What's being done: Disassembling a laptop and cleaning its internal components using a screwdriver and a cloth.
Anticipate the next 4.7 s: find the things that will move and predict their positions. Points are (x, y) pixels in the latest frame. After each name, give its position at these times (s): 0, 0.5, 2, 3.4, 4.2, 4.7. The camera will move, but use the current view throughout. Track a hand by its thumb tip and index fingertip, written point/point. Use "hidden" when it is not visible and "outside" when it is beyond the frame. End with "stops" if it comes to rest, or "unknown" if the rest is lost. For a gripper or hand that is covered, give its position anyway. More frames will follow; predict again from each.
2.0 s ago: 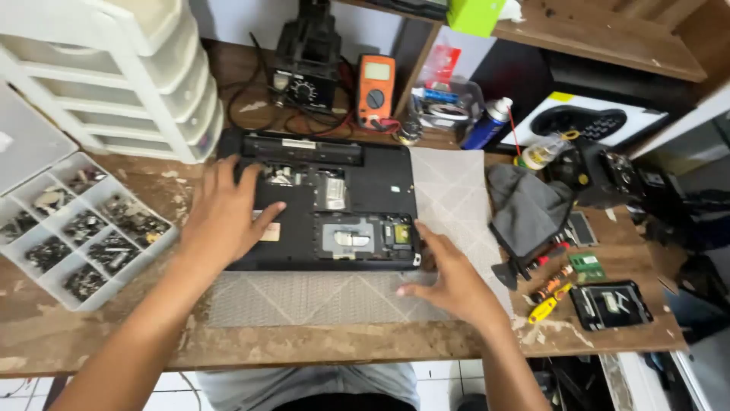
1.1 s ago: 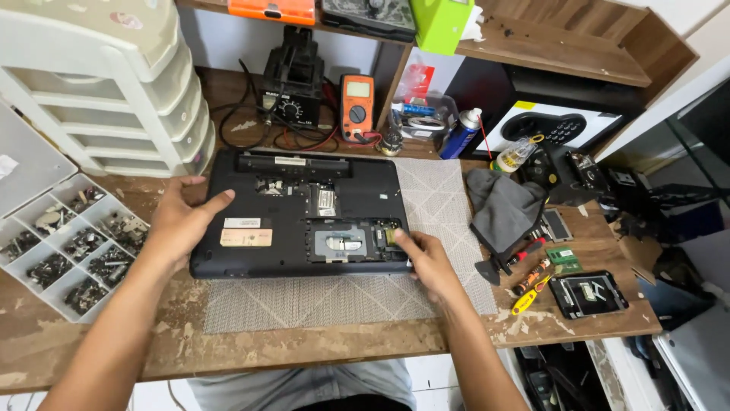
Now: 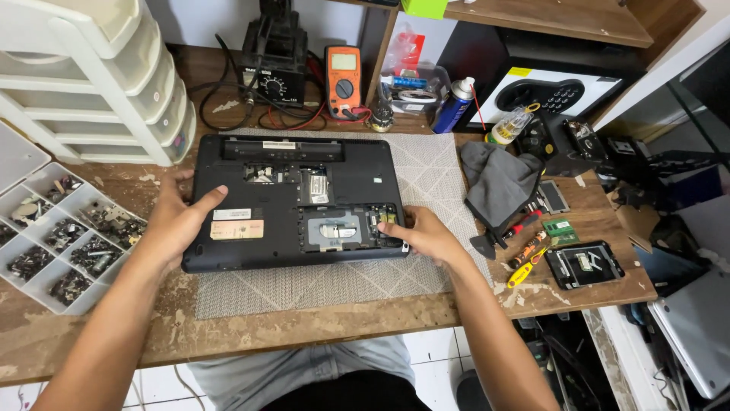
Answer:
black and silver Compaq laptop: (297, 203) (330, 195) (357, 191) (339, 204) (337, 198) (336, 192)
left hand: (236, 188)/(196, 177) (260, 204)/(210, 182) (415, 247)/(434, 260) (261, 298)/(282, 274) (283, 277)/(227, 202) (280, 268)/(246, 223)
right hand: (376, 223)/(388, 225) (415, 201)/(424, 190) (237, 227)/(230, 229) (288, 285)/(272, 261) (347, 269)/(348, 244) (354, 249)/(349, 230)

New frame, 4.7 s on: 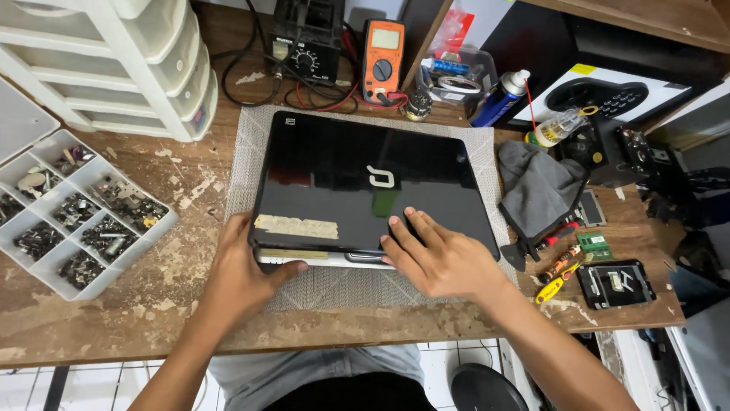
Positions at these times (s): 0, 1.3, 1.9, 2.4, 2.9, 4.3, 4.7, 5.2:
black and silver Compaq laptop: (371, 192) (376, 141) (379, 151) (382, 155) (384, 155) (374, 162) stops
left hand: (302, 268)/(268, 215) (307, 269)/(263, 200) (300, 283)/(280, 231) (310, 290)/(294, 236) (309, 290)/(294, 236) (277, 102)/(286, 126) (270, 103)/(281, 128) (271, 106)/(282, 131)
right hand: (388, 259)/(383, 238) outside (444, 29)/(439, 30) (448, 1)/(448, 15) (441, 4)/(451, 5) (503, 136)/(485, 134) (495, 129)/(476, 134) (493, 124)/(473, 135)

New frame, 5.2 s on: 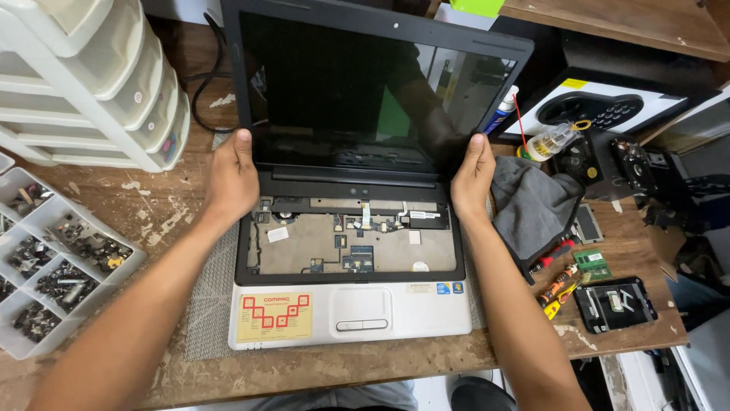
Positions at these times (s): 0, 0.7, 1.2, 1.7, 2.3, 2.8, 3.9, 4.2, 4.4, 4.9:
left hand: (244, 132)/(259, 156) (242, 133)/(253, 157) (253, 142)/(245, 143) (302, 189)/(301, 182) (293, 196)/(303, 185) (305, 192)/(303, 182) (316, 194)/(309, 180) (310, 196)/(308, 194) (308, 197)/(307, 195) (299, 188)/(297, 188)
right hand: (482, 141)/(462, 152) (482, 140)/(462, 147) (483, 139)/(474, 140) (421, 180)/(421, 179) (419, 200)/(420, 183) (415, 201)/(413, 185) (457, 180)/(448, 175) (444, 187)/(438, 182) (419, 201)/(412, 198) (392, 216)/(387, 214)

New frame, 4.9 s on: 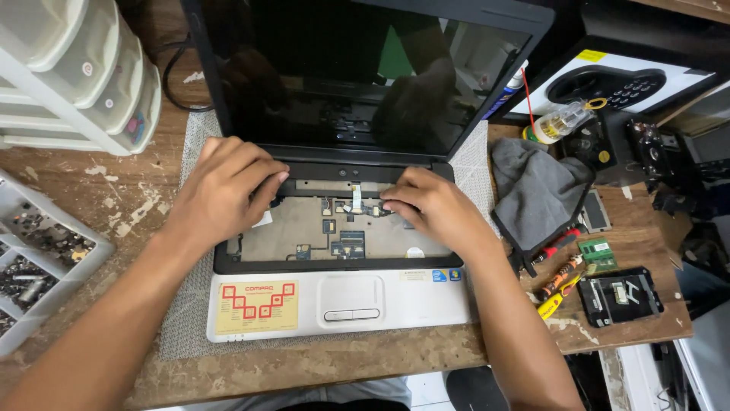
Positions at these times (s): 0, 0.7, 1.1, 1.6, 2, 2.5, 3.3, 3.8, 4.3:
left hand: (283, 172)/(281, 172) (286, 172)/(284, 178) (285, 171)/(281, 176) (271, 206)/(268, 181) (271, 196)/(268, 188) (270, 199)/(264, 189) (344, 213)/(341, 205) (382, 207)/(374, 205) (379, 209)/(370, 208)
right hand: (387, 203)/(381, 201) (395, 210)/(388, 212) (438, 176)/(425, 178) (416, 209)/(414, 191) (410, 211)/(405, 192) (408, 209)/(406, 192) (398, 203)/(393, 199) (406, 209)/(403, 204) (409, 211)/(405, 208)

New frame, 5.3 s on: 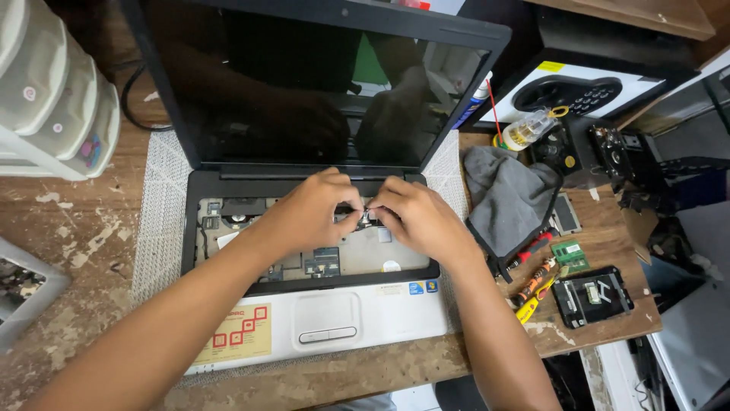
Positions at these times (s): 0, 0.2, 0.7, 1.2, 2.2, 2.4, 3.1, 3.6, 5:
left hand: (358, 219)/(353, 220) (359, 218)/(355, 216) (341, 218)/(358, 208) (316, 229)/(322, 216) (316, 213)/(316, 218) (306, 204)/(309, 209) (319, 203)/(325, 203) (327, 211)/(328, 214) (332, 215)/(336, 211)
right hand: (377, 212)/(374, 214) (376, 210)/(375, 212) (378, 205)/(373, 207) (344, 221)/(341, 221) (361, 206)/(355, 207) (364, 205)/(356, 207) (375, 211)/(366, 209) (381, 196)/(375, 201) (387, 210)/(384, 200)

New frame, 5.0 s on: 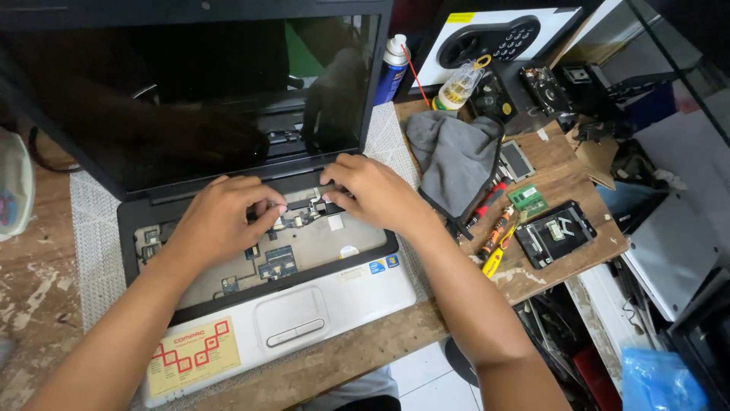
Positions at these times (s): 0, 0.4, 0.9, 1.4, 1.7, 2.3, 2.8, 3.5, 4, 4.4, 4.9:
gray and yellow microfiber cloth: (456, 160) (456, 160) (455, 160) (459, 139) (420, 151) (396, 163) (397, 160) (399, 156) (400, 160) (399, 158) (406, 151)
left hand: (276, 214)/(281, 209) (277, 214)/(279, 211) (295, 214)/(305, 200) (319, 200)/(327, 199) (320, 189)/(324, 183) (315, 193)/(320, 189) (316, 193)/(320, 190) (316, 206)/(315, 204) (316, 206)/(315, 199) (315, 201)/(318, 199) (315, 197)/(318, 196)
right hand: (331, 196)/(327, 187) (344, 190)/(344, 185) (456, 181)/(481, 204) (396, 152)/(409, 157) (356, 174)/(353, 173) (324, 192)/(320, 187) (323, 188)/(327, 187) (338, 178)/(338, 175) (334, 203)/(332, 190) (321, 196)/(317, 194) (354, 163)/(352, 165)

